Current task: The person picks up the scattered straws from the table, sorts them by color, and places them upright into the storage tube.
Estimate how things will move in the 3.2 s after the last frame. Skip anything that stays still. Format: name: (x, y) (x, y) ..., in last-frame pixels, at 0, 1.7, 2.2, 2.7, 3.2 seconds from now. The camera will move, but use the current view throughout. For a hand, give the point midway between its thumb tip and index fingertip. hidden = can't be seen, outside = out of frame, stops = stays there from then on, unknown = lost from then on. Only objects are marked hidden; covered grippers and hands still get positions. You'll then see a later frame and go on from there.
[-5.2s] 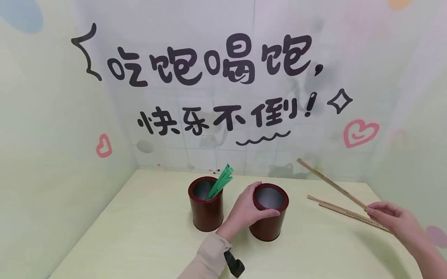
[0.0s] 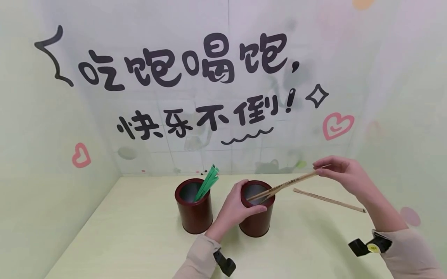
brown paper-wrapped straw: (285, 184) (265, 190) stops
brown paper-wrapped straw: (329, 200) (329, 200) (329, 188) (329, 176) (288, 163)

